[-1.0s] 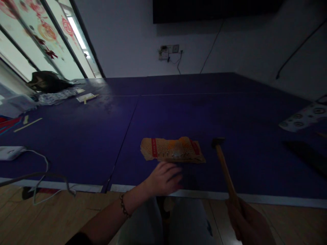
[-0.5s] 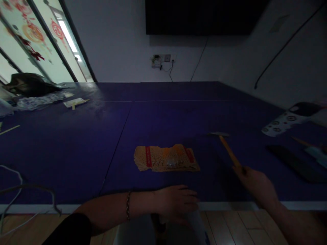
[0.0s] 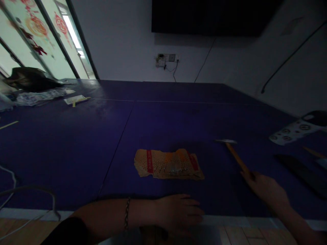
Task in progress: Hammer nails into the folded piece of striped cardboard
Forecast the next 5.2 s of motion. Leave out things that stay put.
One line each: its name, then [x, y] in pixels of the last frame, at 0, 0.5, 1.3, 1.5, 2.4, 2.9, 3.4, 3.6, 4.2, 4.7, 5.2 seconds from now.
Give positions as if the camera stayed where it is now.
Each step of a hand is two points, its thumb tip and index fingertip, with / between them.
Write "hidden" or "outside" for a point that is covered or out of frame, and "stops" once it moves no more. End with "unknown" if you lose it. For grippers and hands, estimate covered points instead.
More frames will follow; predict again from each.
hammer with wooden handle: [244, 167] [243, 168] [248, 176] stops
left hand: [194, 243]/[202, 223] [195, 243]/[200, 217] [161, 183]/[158, 148] [163, 183]/[163, 152] [164, 182]/[164, 153] [163, 178]/[165, 155] [164, 177]/[167, 157] [164, 178]/[167, 157] [124, 141]/[136, 140] [128, 140]/[121, 149] [126, 140]/[123, 147]
right hand: [242, 172]/[247, 181] [241, 173]/[251, 184] [174, 175]/[174, 172] [174, 172]/[175, 174] [174, 169]/[173, 171] [172, 170]/[172, 172] [178, 171]/[178, 164] [183, 172]/[182, 163] [225, 144]/[210, 142] [219, 144]/[221, 157] [213, 145]/[215, 157]

